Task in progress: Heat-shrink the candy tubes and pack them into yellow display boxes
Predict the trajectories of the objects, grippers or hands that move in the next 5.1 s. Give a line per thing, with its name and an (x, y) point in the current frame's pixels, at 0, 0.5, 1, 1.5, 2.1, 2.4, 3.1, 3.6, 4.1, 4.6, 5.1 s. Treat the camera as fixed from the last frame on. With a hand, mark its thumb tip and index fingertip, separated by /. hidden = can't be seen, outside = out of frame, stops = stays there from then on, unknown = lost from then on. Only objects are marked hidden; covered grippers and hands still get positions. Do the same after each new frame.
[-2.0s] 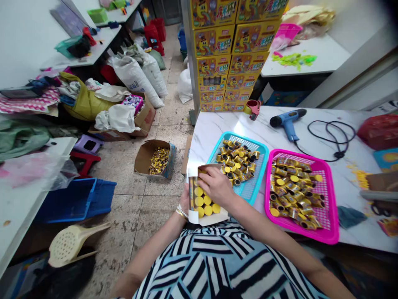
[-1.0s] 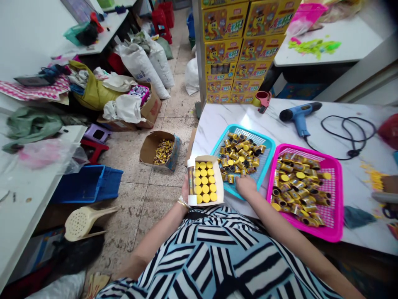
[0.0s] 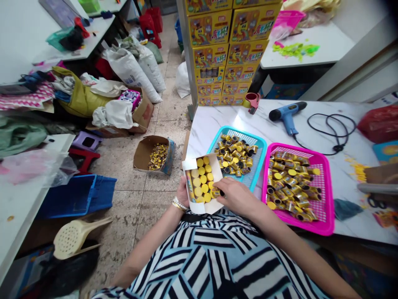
yellow display box: (203, 184) (202, 182) (197, 181) (199, 182) (197, 182) (196, 182) (201, 184) (195, 182) (200, 186) (191, 184) (198, 186)
yellow-capped candy tube: hidden (220, 182) (212, 190) (215, 189) (212, 189) (211, 188) hidden hidden hidden hidden hidden
yellow-capped candy tube: hidden hidden hidden (232, 172) (210, 181) (208, 181) hidden hidden hidden hidden hidden
yellow-capped candy tube: hidden hidden hidden hidden (222, 173) (222, 177) (211, 178) hidden hidden hidden hidden
yellow-capped candy tube: hidden hidden hidden hidden hidden hidden hidden (217, 179) (225, 166) hidden hidden
yellow-capped candy tube: hidden hidden hidden hidden hidden hidden hidden hidden hidden (217, 178) (209, 165)
left hand: (185, 175)/(204, 170) (180, 175)/(201, 169) (178, 178)/(194, 172) (181, 179)/(193, 173) (182, 181)/(191, 175) (181, 182)/(189, 175) (187, 182)/(195, 177) (178, 182)/(187, 175) (184, 182)/(193, 177) (175, 181)/(184, 176) (182, 183)/(191, 179)
right hand: (220, 196)/(214, 190) (220, 188)/(214, 178) (233, 176)/(232, 176) (227, 175)/(228, 167) (220, 175)/(224, 177) (221, 178)/(223, 178) (210, 180)/(209, 170) (220, 181)/(218, 178) (220, 172)/(221, 163) (217, 177)/(217, 174) (208, 167)/(207, 159)

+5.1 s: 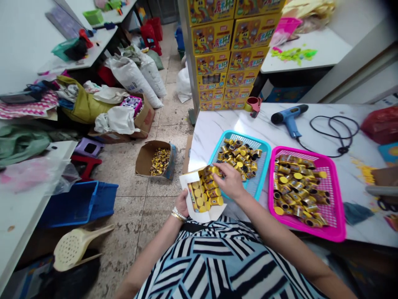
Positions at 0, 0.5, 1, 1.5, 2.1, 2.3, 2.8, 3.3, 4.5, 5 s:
yellow display box: (204, 193) (200, 189) (197, 190) (201, 188) (195, 187) (196, 192) (198, 190) (201, 193) (205, 196) (199, 198)
yellow-capped candy tube: hidden hidden (225, 186) (216, 194) hidden hidden hidden hidden hidden hidden
yellow-capped candy tube: hidden hidden hidden hidden hidden (221, 181) (235, 181) (214, 197) hidden hidden
yellow-capped candy tube: hidden hidden hidden hidden hidden hidden hidden hidden (233, 178) (258, 168)
left hand: (188, 190)/(197, 185) (183, 186)/(194, 180) (180, 188)/(192, 181) (187, 188)/(194, 182) (178, 188)/(186, 181) (176, 189)/(187, 183) (175, 182)/(188, 176) (182, 186)/(194, 179) (182, 189)/(194, 186) (177, 191)/(190, 183)
right hand: (215, 174)/(213, 165) (221, 182)/(217, 178) (228, 189)/(222, 177) (212, 200)/(216, 199) (224, 181)/(221, 180) (222, 185)/(219, 184) (229, 186)/(228, 182) (215, 205)/(207, 195) (230, 182)/(232, 175) (259, 168)/(255, 165)

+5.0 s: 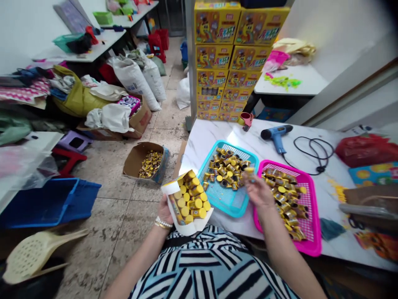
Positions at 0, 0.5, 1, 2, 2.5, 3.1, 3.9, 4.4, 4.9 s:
yellow display box: (188, 202) (197, 188) (198, 194) (194, 193) (197, 195) stops
yellow-capped candy tube: (248, 177) (265, 177) (223, 179) hidden hidden hidden hidden hidden hidden
yellow-capped candy tube: hidden hidden hidden (235, 176) (230, 174) (244, 176) hidden hidden hidden
yellow-capped candy tube: hidden hidden hidden hidden hidden hidden hidden (231, 176) (220, 177)
left hand: (166, 193)/(181, 186) (173, 180)/(189, 174) (176, 184)/(189, 178) (174, 185)/(186, 179) (176, 187)/(186, 180) (176, 187)/(187, 180) (180, 187)/(189, 182) (175, 189)/(185, 183) (177, 186)/(191, 183)
right hand: (248, 177)/(245, 174) (256, 182)/(256, 176) (221, 181)/(222, 179) (235, 179)/(234, 174) (226, 178)/(226, 169) (241, 179)/(242, 174) (238, 183)/(237, 184) (227, 180)/(228, 173) (215, 177)/(218, 171)

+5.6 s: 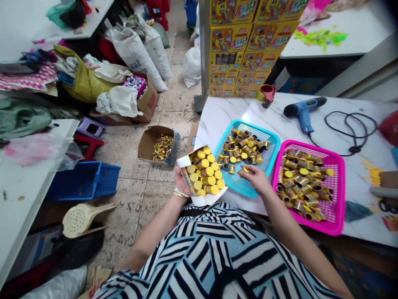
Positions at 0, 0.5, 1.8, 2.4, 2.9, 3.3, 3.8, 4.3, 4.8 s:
yellow display box: (203, 175) (204, 174) (205, 173) (201, 165) (197, 157) (218, 171) (212, 174) (206, 174) (208, 172)
yellow-capped candy tube: (246, 170) (210, 190) (211, 185) hidden hidden hidden hidden hidden hidden
right hand: (240, 172)/(240, 166) (212, 197)/(206, 189) (211, 188)/(206, 179) unknown

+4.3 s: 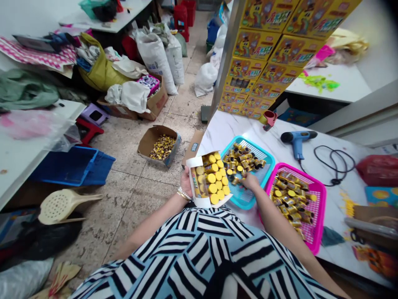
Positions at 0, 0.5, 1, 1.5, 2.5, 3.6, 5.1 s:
yellow display box: (209, 179) (210, 177) (210, 179) (201, 182) (203, 191) (205, 189) (198, 192)
yellow-capped candy tube: (236, 180) (241, 173) (228, 179) hidden hidden hidden hidden
yellow-capped candy tube: hidden hidden hidden (223, 182) (205, 173) hidden hidden
left hand: (188, 166)/(209, 170) (192, 165)/(213, 169) (192, 164)/(211, 166) (179, 169)/(202, 170) (186, 174)/(204, 174) (191, 186)/(195, 183) (190, 172)/(194, 170)
right hand: (239, 176)/(242, 176) (244, 173)/(241, 167) (219, 174)/(218, 172) (223, 186)/(227, 183) (202, 173)/(204, 173) (218, 183)/(213, 180) unknown

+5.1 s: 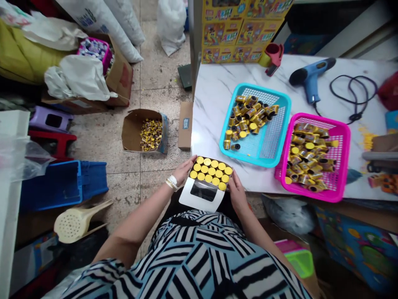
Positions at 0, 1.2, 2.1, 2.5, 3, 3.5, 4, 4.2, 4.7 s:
yellow display box: (208, 179) (207, 182) (212, 175) stops
left hand: (191, 160)/(194, 156) (194, 172)/(192, 169) (197, 181)/(197, 166) (203, 162)/(206, 149) (211, 173)/(208, 155) (211, 177)/(209, 159) (209, 180)/(209, 162) (210, 179)/(209, 162) (210, 176)/(209, 162)

